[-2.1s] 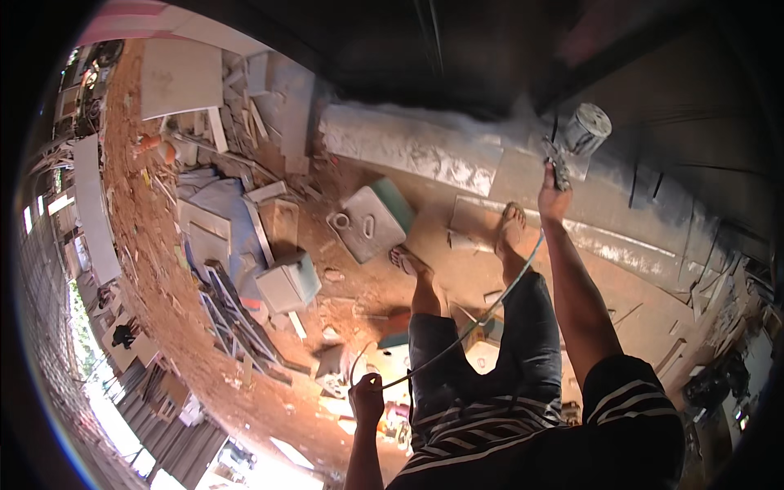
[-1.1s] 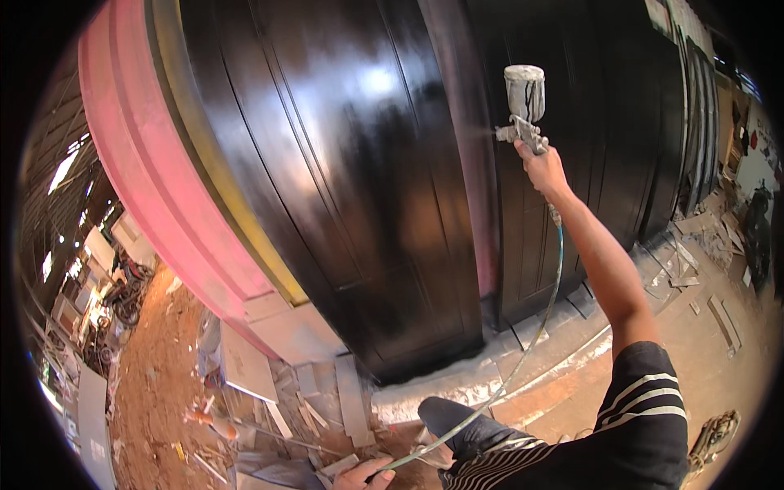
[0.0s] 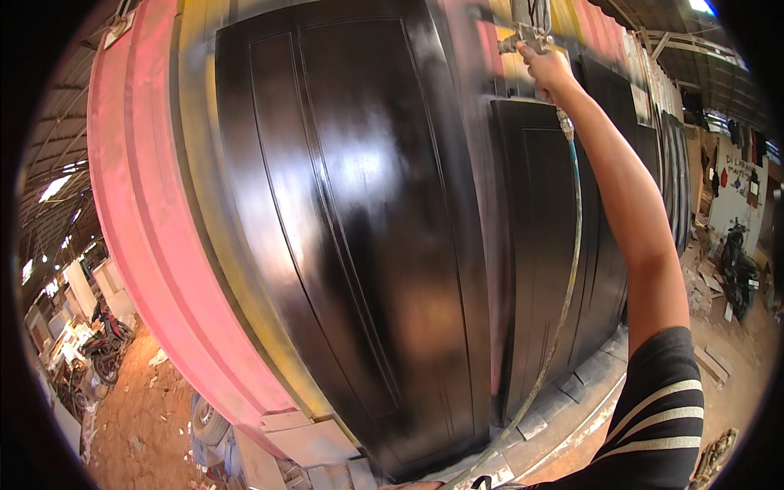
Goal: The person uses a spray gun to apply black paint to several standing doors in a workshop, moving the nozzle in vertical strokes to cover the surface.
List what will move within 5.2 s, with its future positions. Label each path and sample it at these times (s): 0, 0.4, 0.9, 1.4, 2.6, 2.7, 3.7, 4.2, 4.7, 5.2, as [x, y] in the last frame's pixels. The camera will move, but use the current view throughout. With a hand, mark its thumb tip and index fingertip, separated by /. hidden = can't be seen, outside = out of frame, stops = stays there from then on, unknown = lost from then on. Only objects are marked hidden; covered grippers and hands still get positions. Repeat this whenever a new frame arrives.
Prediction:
metal spray gun with paint cup: [532, 29] outside outside [524, 111] [521, 382] [521, 385] [505, 451] [506, 427] [522, 356] [537, 244]
thin blue-green air hose: [562, 321] [534, 243] [522, 222] [546, 324] [492, 480] [492, 481] outside outside [510, 466] [538, 411]
left hand: outside/[433, 483] [428, 468]/[426, 452] [430, 441]/[433, 431] [422, 452]/[423, 446] outside outside outside outside outside outside
right hand: [515, 44]/[526, 68] outside outside/[486, 10] [514, 128]/[528, 149] [510, 397]/[515, 402] [510, 400]/[514, 406] [496, 459]/[499, 463] [498, 436]/[502, 440] [514, 372]/[517, 373] [528, 269]/[531, 272]

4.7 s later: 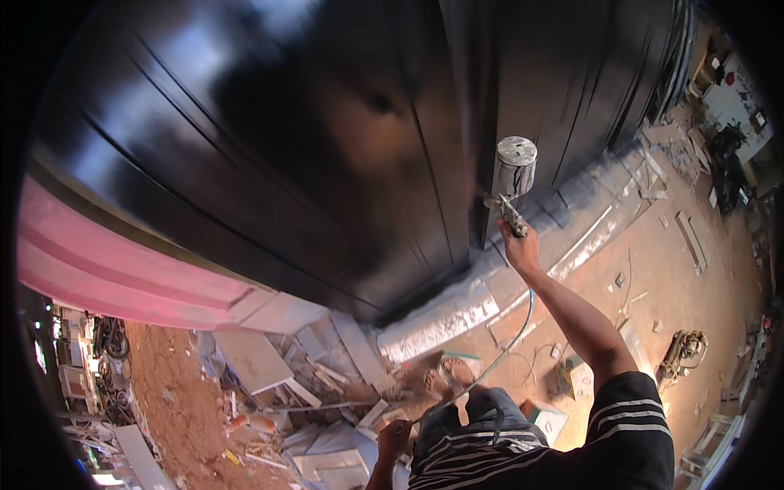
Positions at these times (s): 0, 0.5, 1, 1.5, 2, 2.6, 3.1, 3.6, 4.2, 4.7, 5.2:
metal spray gun with paint cup: [511, 194] [564, 21] hidden hidden hidden hidden hidden [445, 63] [458, 204] [468, 248] [470, 275]
thin blue-green air hose: [500, 358] [546, 341] [633, 372] hidden hidden hidden [527, 365] [427, 383] [416, 385] [437, 386] [451, 379]
left hand: [410, 422]/[407, 423] [409, 417]/[407, 415] [379, 467]/[381, 454] outside outside outside/[299, 469] [325, 456]/[337, 438] [348, 450]/[355, 442] [374, 461]/[381, 456] [418, 453]/[418, 454] [431, 437]/[430, 446]
right hand: [501, 221]/[505, 218] [547, 69]/[546, 74] unknown

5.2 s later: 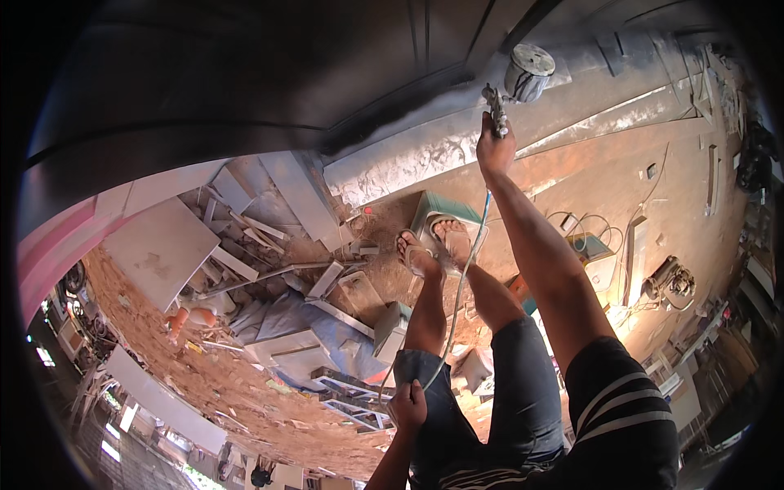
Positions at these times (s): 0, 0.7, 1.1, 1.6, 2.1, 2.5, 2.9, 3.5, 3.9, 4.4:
metal spray gun with paint cup: [511, 96] [501, 111] [579, 69] hidden hidden hidden hidden hidden hidden hidden
thin blue-green air hose: [458, 298] [464, 300] [487, 343] outside hidden hidden hidden hidden hidden hidden
left hand: [416, 382]/[414, 394] [410, 381]/[410, 393] [396, 408]/[397, 413] [364, 475]/[367, 461] unknown
right hand: [486, 114]/[491, 125] [481, 128]/[488, 135] [548, 100]/[549, 110] unknown

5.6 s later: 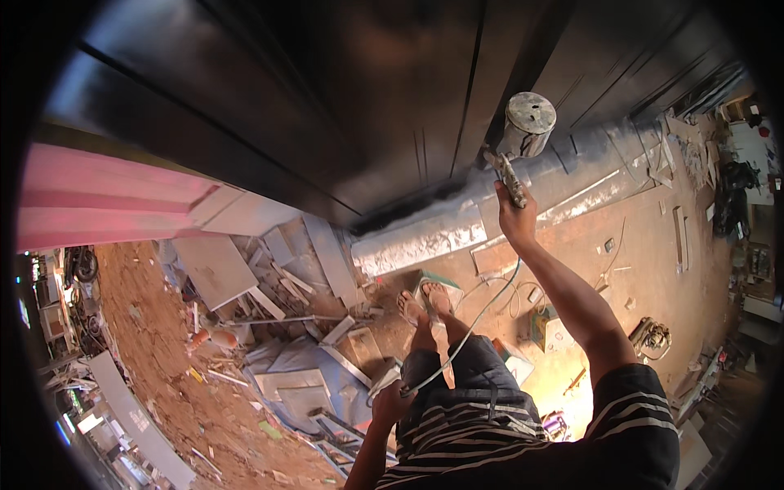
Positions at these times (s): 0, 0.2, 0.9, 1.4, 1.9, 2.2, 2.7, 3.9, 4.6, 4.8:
metal spray gun with paint cup: [513, 152] [497, 171] [466, 212] [466, 206] [500, 154] [550, 83] hidden hidden hidden hidden
thin blue-green air hose: [474, 323] [461, 323] [447, 321] [444, 320] [465, 325] [492, 333] [594, 385] hidden hidden outside
left hand: [415, 391]/[404, 390] [420, 389]/[411, 390] [421, 381]/[416, 390] [416, 376]/[410, 386] [390, 382]/[383, 385] [369, 375]/[362, 375] [371, 405]/[366, 387] outside outside outside
right hand: [497, 184]/[504, 192] [482, 198]/[487, 205] [454, 226]/[461, 232] [455, 222]/[461, 226] [483, 184]/[490, 193] [530, 126]/[532, 126] unknown

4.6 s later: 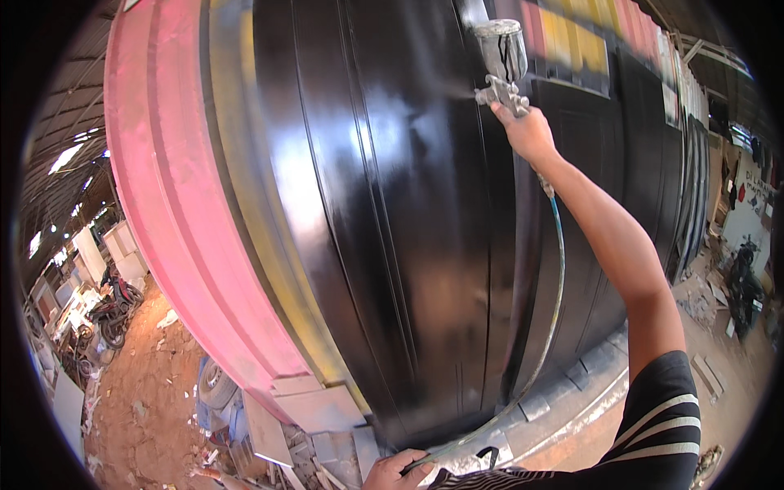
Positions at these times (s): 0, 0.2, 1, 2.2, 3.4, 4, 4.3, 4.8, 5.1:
metal spray gun with paint cup: [503, 81] [515, 149] [503, 336] [482, 428] [484, 373] [499, 271] [509, 178] [497, 28] outside
thin blue-green air hose: [549, 343] [546, 391] [505, 451] outside [456, 468] [491, 425] [510, 393] [527, 328] [529, 282]
left hand: [430, 466]/[429, 459] [436, 474]/[436, 466] outside outside outside outside [426, 474]/[423, 476] [433, 460]/[430, 459] [433, 456]/[429, 455]
right hand: [492, 105]/[506, 116] [503, 181]/[513, 188] [497, 357]/[506, 365] [472, 439]/[478, 443] [470, 388]/[475, 394] [488, 295]/[494, 298] [495, 208]/[500, 211] [486, 48]/[498, 65] outside/[486, 11]

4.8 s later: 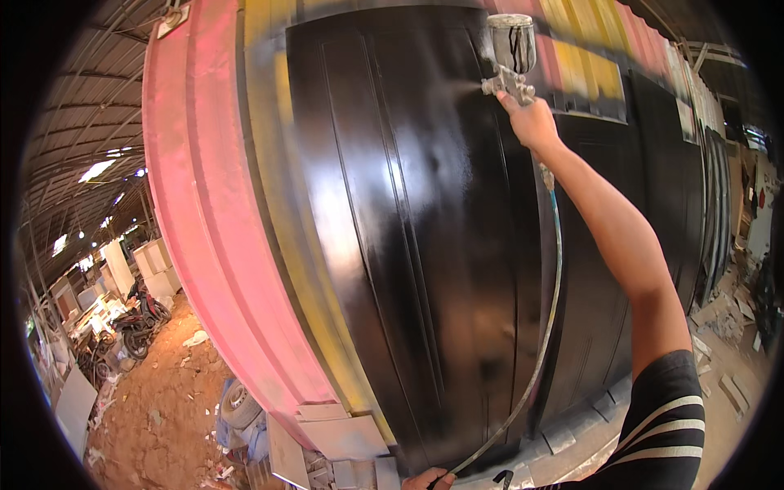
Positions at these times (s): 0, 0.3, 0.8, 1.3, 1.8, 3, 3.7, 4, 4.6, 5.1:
metal spray gun with paint cup: [512, 73] [500, 12] [499, 8] [521, 166] [520, 303] [505, 441] [498, 466] [500, 456] [513, 395] [528, 293]
thin blue-green air hose: [544, 349] [541, 305] [541, 301] [566, 394] [548, 457] outside outside outside outside [529, 444]
left hand: [453, 475]/[450, 475] [453, 468]/[450, 468] [459, 467]/[459, 469] outside/[460, 489] outside outside outside outside outside outside
right hand: [503, 94]/[517, 108] [483, 26]/[502, 57] [483, 23]/[500, 50] [513, 192]/[523, 200] [514, 329]/[520, 328] [495, 454]/[501, 458] [489, 475]/[496, 479] [489, 467]/[495, 471] [503, 412]/[509, 415] [522, 319]/[524, 316]

